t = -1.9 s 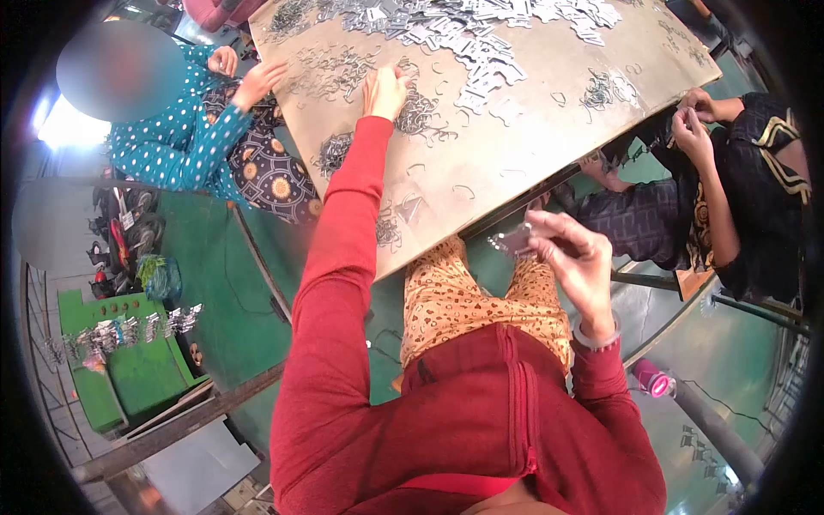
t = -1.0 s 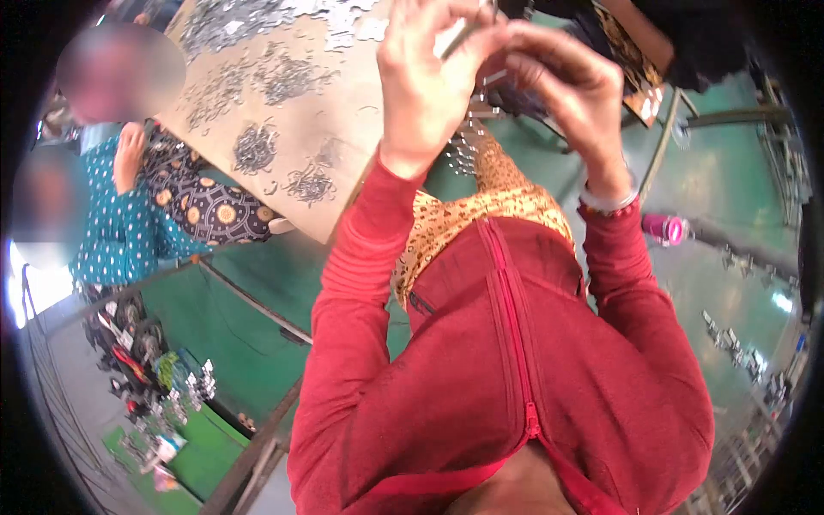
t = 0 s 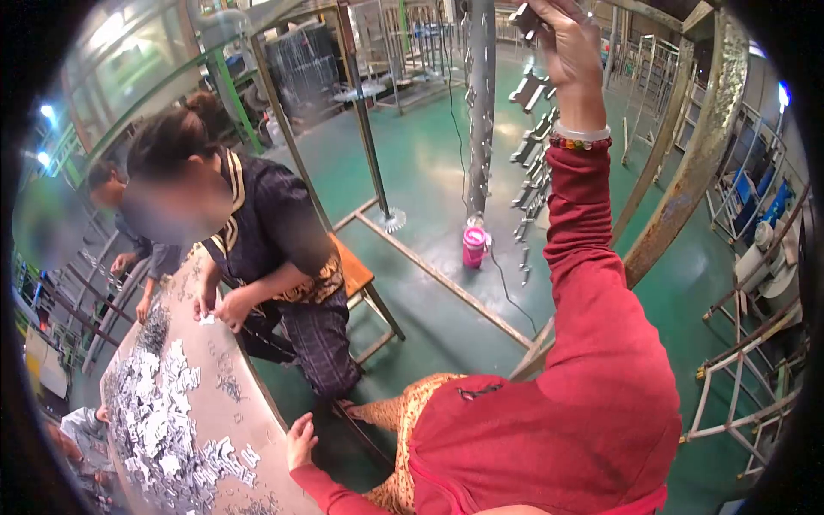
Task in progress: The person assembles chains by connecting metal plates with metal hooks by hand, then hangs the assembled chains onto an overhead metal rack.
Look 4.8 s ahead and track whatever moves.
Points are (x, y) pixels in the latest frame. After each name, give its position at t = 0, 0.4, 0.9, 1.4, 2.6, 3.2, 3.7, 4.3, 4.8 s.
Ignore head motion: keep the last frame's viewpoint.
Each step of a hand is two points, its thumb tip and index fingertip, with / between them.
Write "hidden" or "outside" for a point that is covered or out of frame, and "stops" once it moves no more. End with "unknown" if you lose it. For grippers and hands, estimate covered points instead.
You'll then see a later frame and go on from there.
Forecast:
chain of metal plates and hooks: (532, 109) (566, 61) (383, 339) stops
second chain of metal plates and hooks: hidden hidden hidden hidden (243, 465) (276, 458) (281, 464) (291, 472) (292, 486)
flat metal plate: hidden hidden hidden hidden hidden hidden hidden (237, 470) (252, 463)
left hand: (309, 424)/(309, 417) (308, 424)/(307, 416) (304, 418)/(302, 407) (286, 480)/(281, 479) (248, 514)/outside (268, 474)/(267, 472) (268, 472)/(270, 468) (298, 483)/(295, 485) (289, 485)/(284, 485)
right hand: outside outside (480, 13)/(476, 8) (226, 264)/(221, 260) (250, 460)/(232, 448) (280, 452)/(272, 451) (289, 455)/(279, 454) (248, 460)/(241, 478) (248, 458)/(245, 458)

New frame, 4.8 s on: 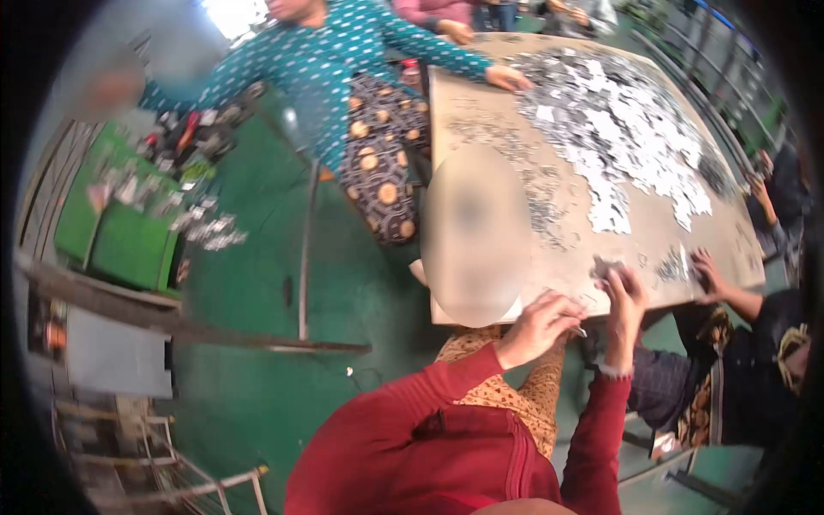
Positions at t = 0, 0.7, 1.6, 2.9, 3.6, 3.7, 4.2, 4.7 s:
second chain of metal plates and hooks: (575, 330) (587, 345) (581, 334) (596, 362) (609, 345) (606, 344) (599, 346) (601, 352)
flat metal plate: (605, 269) (601, 314) (602, 315) (607, 344) hidden hidden hidden hidden
flat metal plate: hidden hidden hidden hidden hidden (621, 221) (615, 274) (613, 314)
left hand: (575, 322)/(579, 315) (582, 339)/(582, 335) (578, 341)/(583, 323) (612, 336)/(612, 328) (603, 340)/(602, 334) (602, 340)/(604, 332) (591, 339)/(596, 335) (596, 347)/(600, 344)
right hand: (614, 271)/(613, 263) (618, 308)/(617, 300) (611, 319)/(614, 308) (611, 350)/(613, 342) (647, 248)/(645, 240) (628, 222)/(643, 212) (622, 279)/(620, 274) (624, 320)/(626, 310)

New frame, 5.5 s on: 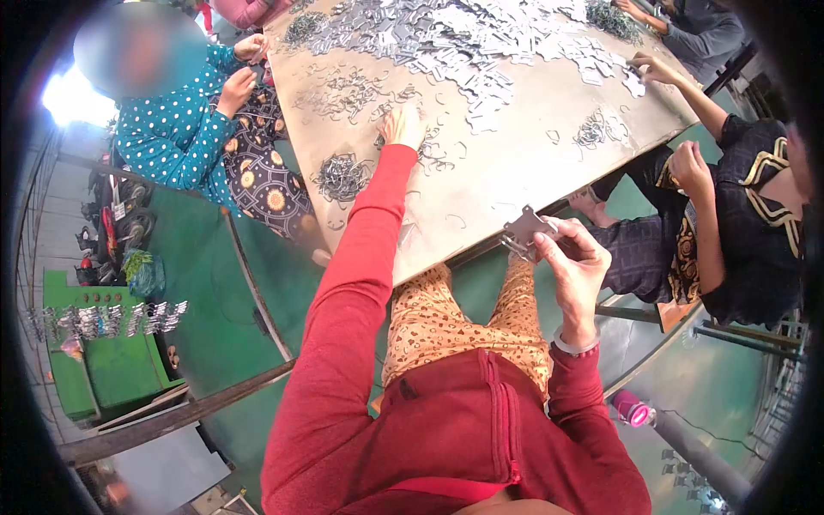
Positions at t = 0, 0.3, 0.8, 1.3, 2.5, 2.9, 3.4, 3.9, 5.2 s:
second chain of metal plates and hooks: (518, 245) (523, 267) (515, 302) (510, 290) (498, 277) (505, 277) (500, 293) (493, 248) (501, 293)
flat metal plate: (527, 227) (535, 244) (526, 280) (519, 270) hidden hidden hidden hidden hidden
flat metal plate: hidden hidden hidden hidden (479, 101) (499, 213) (509, 238) (510, 238) (518, 270)
small metal hook: hidden hidden (467, 205) (487, 253) (495, 267) (502, 267) (507, 265) hidden hidden
left hand: (429, 119)/(415, 118) (429, 121)/(422, 111) (468, 213)/(472, 190) (478, 257)/(481, 251) (495, 286)/(490, 279) (494, 274)/(496, 270) (504, 275)/(501, 268) (423, 124)/(420, 119) (503, 259)/(505, 258)
right hand: (538, 239)/(545, 219) (544, 256)/(552, 236) (536, 291)/(542, 273) (527, 281)/(532, 265) (476, 103)/(483, 109) (510, 217)/(512, 196) (517, 242)/(523, 219) (521, 245)/(527, 227) (519, 277)/(525, 268)

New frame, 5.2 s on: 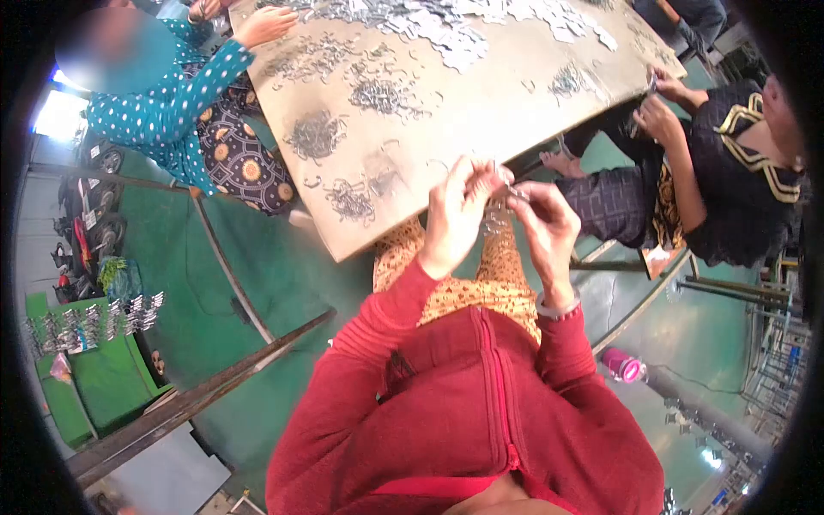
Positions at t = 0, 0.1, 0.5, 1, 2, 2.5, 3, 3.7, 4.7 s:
second chain of metal plates and hooks: (497, 216) (499, 202) (510, 191) (503, 184) (487, 191) (511, 192) (505, 232) (531, 177) (516, 214)
flat metal plate: hidden hidden (453, 52) (488, 106) (503, 172) (521, 177) (523, 192) (534, 176) hidden
small metal hook: (497, 167) (498, 169) (505, 182) (494, 174) hidden hidden hidden hidden hidden
small metal hook: hidden hidden hidden hidden hidden hidden (516, 161) (515, 152) (507, 199)
left hand: (497, 175)/(498, 177) (496, 179)/(498, 180) (501, 195)/(496, 189) (492, 188)/(486, 181) (395, 89)/(389, 91) (381, 73)/(379, 71) (514, 178)/(514, 174) (514, 171)/(514, 168) (503, 212)/(500, 208)
right hand: (512, 202)/(518, 192) (526, 198)/(524, 185) (452, 41)/(453, 47) (493, 112)/(498, 102) (512, 185)/(526, 174) (527, 189)/(541, 180) (530, 206)/(540, 201) (536, 192)/(539, 180) (502, 90)/(498, 82)

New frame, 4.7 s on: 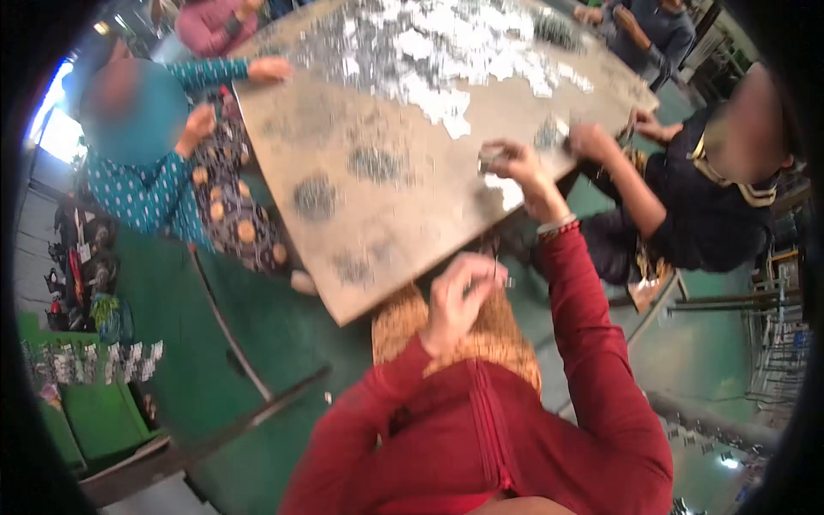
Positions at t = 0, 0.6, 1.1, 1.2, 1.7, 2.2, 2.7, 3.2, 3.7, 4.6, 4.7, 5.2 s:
second chain of metal plates and hooks: (506, 281) (506, 282) (477, 278) (476, 274) (486, 274) (494, 297) (480, 289) (497, 247) (479, 259) (466, 262) (468, 255) (484, 263)
flat metal plate: (493, 158) (500, 242) (496, 253) (492, 252) (496, 253) (498, 267) (499, 264) hidden hidden hidden hidden hidden
flat metal plate: hidden hidden hidden hidden hidden hidden hidden (447, 123) (462, 126) (477, 219) (480, 215) (499, 216)
left hand: (494, 280)/(492, 277) (504, 284)/(501, 281) (435, 241)/(418, 219) (378, 183)/(375, 178) (376, 152)/(370, 145) (490, 252)/(494, 244) (494, 249)/(497, 245) (491, 253)/(488, 246) (476, 263)/(473, 257) (455, 237)/(454, 224) (409, 182)/(409, 174) (393, 120)/(388, 115)
right hand: (489, 159)/(485, 151) (513, 248)/(523, 241) (507, 259)/(519, 250) (503, 259)/(515, 251) (508, 259)/(517, 251) (512, 275)/(517, 258) (507, 269)/(513, 256) (505, 158)/(499, 157) (464, 125)/(465, 114) (495, 222)/(492, 198) (499, 218)/(496, 195) (517, 203)/(511, 194)

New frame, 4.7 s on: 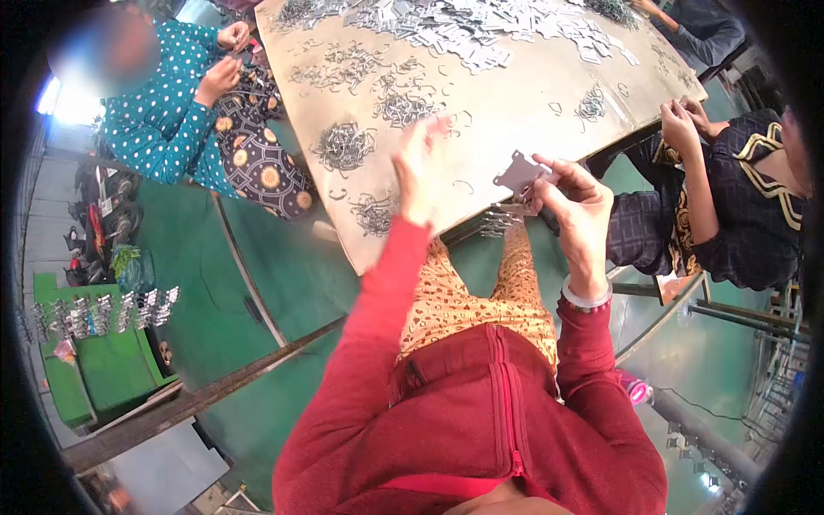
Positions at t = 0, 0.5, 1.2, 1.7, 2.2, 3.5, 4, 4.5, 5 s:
second chain of metal plates and hooks: (502, 216) (518, 227) (543, 233) (604, 265) (684, 435) hidden hidden hidden hidden
flat metal plate: (520, 174) (541, 178) (563, 196) (653, 241) hidden hidden hidden hidden hidden
small metal hook: hidden hidden (545, 171) (645, 212) hidden hidden hidden hidden hidden
left hand: (444, 132)/(445, 124) (430, 69)/(425, 64) (551, 158)/(549, 154) (645, 208)/(637, 201) (777, 371)/(779, 363) (501, 230)/(500, 226) (560, 232)/(570, 236) (406, 9)/(383, 8) (402, 9)/(385, 12)
right hand: (539, 180)/(538, 155) (560, 167)/(555, 157) (572, 197)/(570, 180) (642, 233)/(646, 218) (757, 386)/(774, 381) unknown

